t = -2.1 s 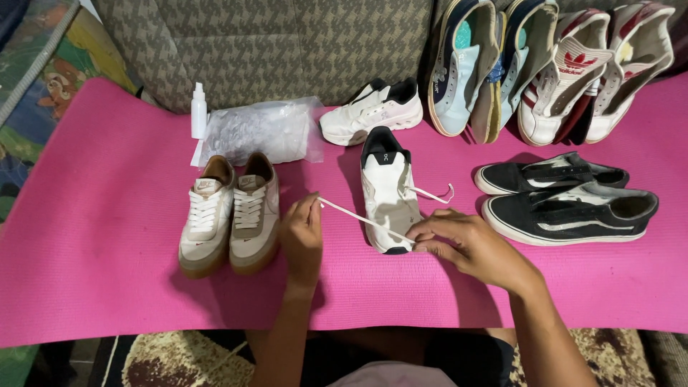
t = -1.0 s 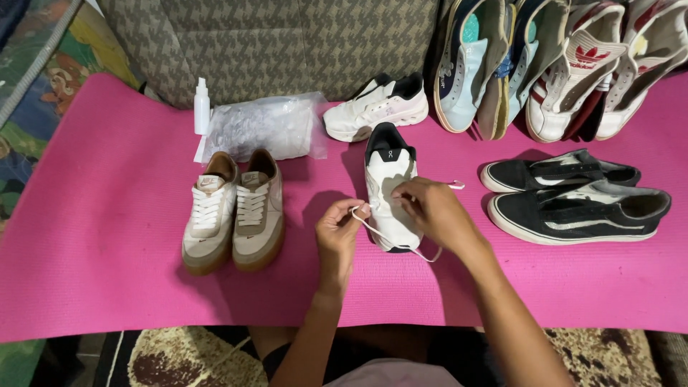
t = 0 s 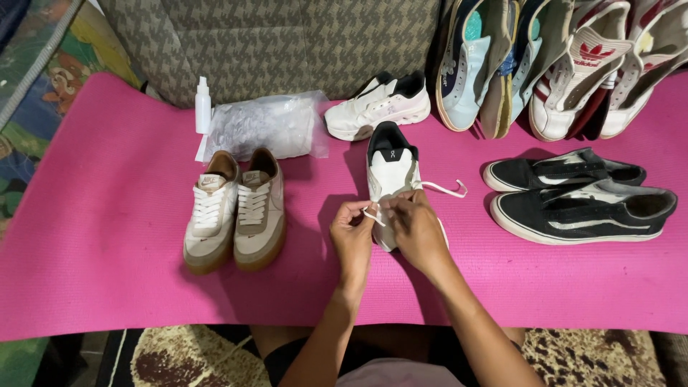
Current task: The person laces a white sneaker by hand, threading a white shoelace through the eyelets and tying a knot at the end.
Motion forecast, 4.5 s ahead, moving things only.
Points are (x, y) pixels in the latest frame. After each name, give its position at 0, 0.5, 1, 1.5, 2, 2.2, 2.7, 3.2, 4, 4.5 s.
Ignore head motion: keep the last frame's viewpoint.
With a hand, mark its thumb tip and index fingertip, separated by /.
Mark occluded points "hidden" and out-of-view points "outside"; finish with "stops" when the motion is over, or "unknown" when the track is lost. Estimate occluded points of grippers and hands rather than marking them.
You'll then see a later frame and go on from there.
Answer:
white shoelace: (378, 218) (380, 214) (379, 221) (384, 225) (382, 224) (384, 224) (383, 224) (383, 225) (382, 220) (409, 175)
left hand: (376, 205)/(372, 203) (372, 203)/(369, 201) (371, 204)/(365, 203) (371, 203)/(365, 202) (372, 206)/(367, 203) (374, 211)/(372, 205) (374, 215)/(375, 207) (374, 215)/(377, 207) (380, 214)/(375, 204) (382, 222)/(377, 203)
right hand: (389, 219)/(384, 212) (382, 213)/(379, 205) (384, 208)/(382, 204) (381, 209)/(384, 202) (379, 211)/(383, 206) (378, 211)/(382, 207) (382, 209)/(380, 206) (382, 208)/(380, 204) (383, 217)/(384, 210) (447, 140)/(449, 134)

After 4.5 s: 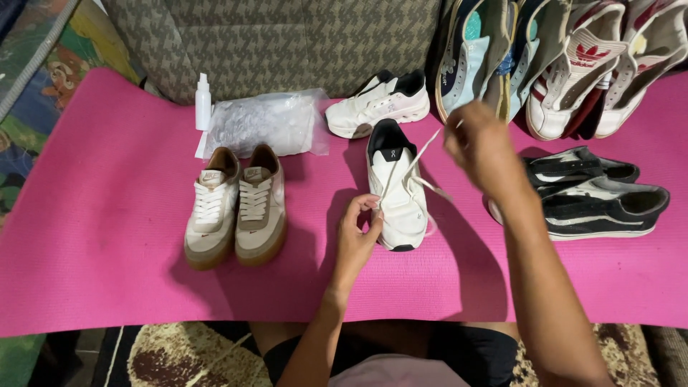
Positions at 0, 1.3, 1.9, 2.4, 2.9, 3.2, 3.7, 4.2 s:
white shoelace: (410, 172) (420, 187) (402, 138) (397, 141) (416, 132) (389, 134) (390, 132) (394, 169)
left hand: (382, 219)/(377, 201) (405, 189)/(411, 183) (404, 95)/(404, 93) (379, 100)/(383, 93) (388, 128)/(386, 141) (384, 133)/(387, 141) (378, 92)/(387, 93) (359, 178)/(360, 150)
right hand: (447, 138)/(449, 131) (430, 197)/(429, 203) (425, 117)/(420, 107) (444, 96)/(440, 89) (442, 74)/(437, 77) (372, 64)/(374, 62) (430, 73)/(432, 75) (389, 201)/(384, 192)

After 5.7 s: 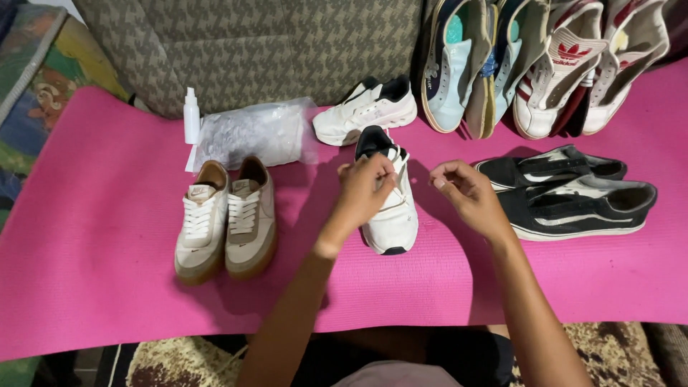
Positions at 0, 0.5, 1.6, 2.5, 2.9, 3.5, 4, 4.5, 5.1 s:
white shoelace: (397, 177) (401, 166) (369, 131) (383, 127) (394, 125) (395, 131) (392, 131) (406, 123) (423, 124)
left hand: (397, 179)/(392, 173) (400, 174)/(403, 161) (358, 69)/(372, 68) (374, 56)/(387, 50) (395, 61)/(402, 55) (394, 76)/(400, 95) (374, 113)/(354, 90) (384, 245)/(350, 197) (380, 255)/(358, 204)
right hand: (436, 182)/(432, 175) (412, 160)/(409, 147) (418, 116)/(412, 120) (382, 94)/(382, 106) (393, 76)/(385, 87) (395, 62)/(390, 68) (393, 65)/(390, 71) (421, 47)/(420, 66) (457, 36)/(453, 43)

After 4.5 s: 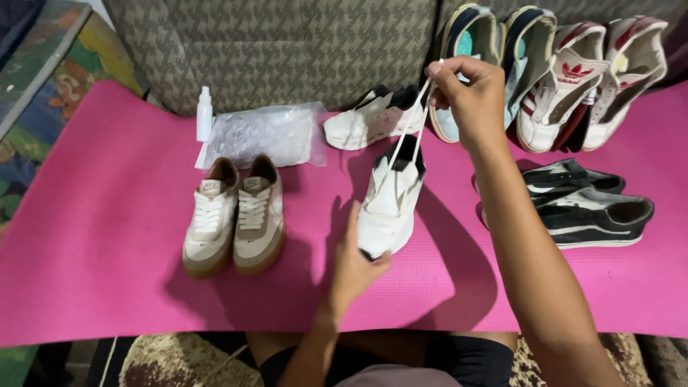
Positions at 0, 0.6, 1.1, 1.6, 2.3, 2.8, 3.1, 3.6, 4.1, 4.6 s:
white shoelace: (413, 134) (427, 136) (422, 128) (416, 134) (414, 137) (412, 138) (422, 131) (417, 128) (417, 125) (423, 127)
left hand: (386, 253)/(354, 204) (381, 263)/(362, 211) (395, 260)/(364, 217) (411, 256)/(374, 217) (432, 223)/(370, 191) (429, 212)/(375, 175) (421, 214)/(376, 179) (396, 192)/(365, 157) (424, 154)/(417, 132) (428, 139)/(427, 133)
right hand: (430, 63)/(429, 81) (463, 54)/(459, 61) (452, 34)/(451, 46) (438, 41)/(439, 54) (439, 51)/(436, 60) (430, 59)/(428, 67) (446, 30)/(442, 40) (432, 36)/(434, 44) (419, 56)/(419, 57) (429, 55)/(434, 61)

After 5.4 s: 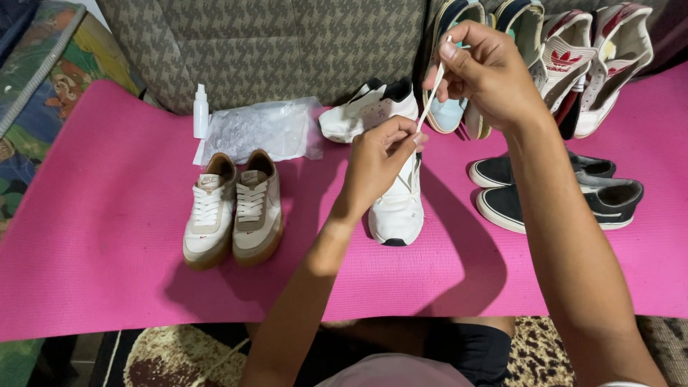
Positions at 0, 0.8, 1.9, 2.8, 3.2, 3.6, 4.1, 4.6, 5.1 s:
white shoelace: (420, 124) (409, 148) (408, 141) (376, 199) (379, 203) (379, 191) (370, 189) (382, 199) (371, 187)
left hand: (424, 141)/(421, 140) (383, 145)/(388, 143) (410, 151)/(411, 144) (317, 219)/(320, 214) (319, 237)/(324, 225) (372, 178)/(375, 154) (336, 170)/(340, 169) (356, 189)/(357, 179) (325, 167)/(325, 158)
right hand: (438, 47)/(443, 59) (483, 84)/(478, 70) (424, 84)/(426, 46) (426, 174)/(415, 161) (436, 158)/(429, 138) (385, 185)/(375, 158) (397, 206)/(385, 187) (420, 217)/(415, 200) (407, 210)/(391, 188)

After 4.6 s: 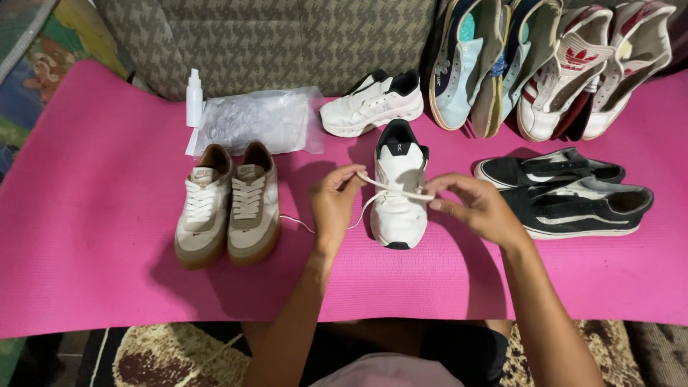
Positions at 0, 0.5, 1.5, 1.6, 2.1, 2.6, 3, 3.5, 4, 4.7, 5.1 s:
white shoelace: (389, 189) (379, 176) (370, 195) (368, 195) (360, 203) (362, 203) stops
left hand: (363, 178)/(364, 167) (332, 153)/(332, 144) (375, 183)/(370, 176) (375, 183)/(369, 176) (370, 182)/(364, 177) (372, 181)/(366, 176) (375, 184)/(370, 174) (380, 187)/(371, 168) (376, 184)/(364, 170) stops
right hand: (429, 208)/(424, 191) (415, 201)/(400, 178) (412, 181)/(400, 170) (399, 177)/(390, 169) (385, 189)/(384, 186) (389, 185)/(385, 182) stops

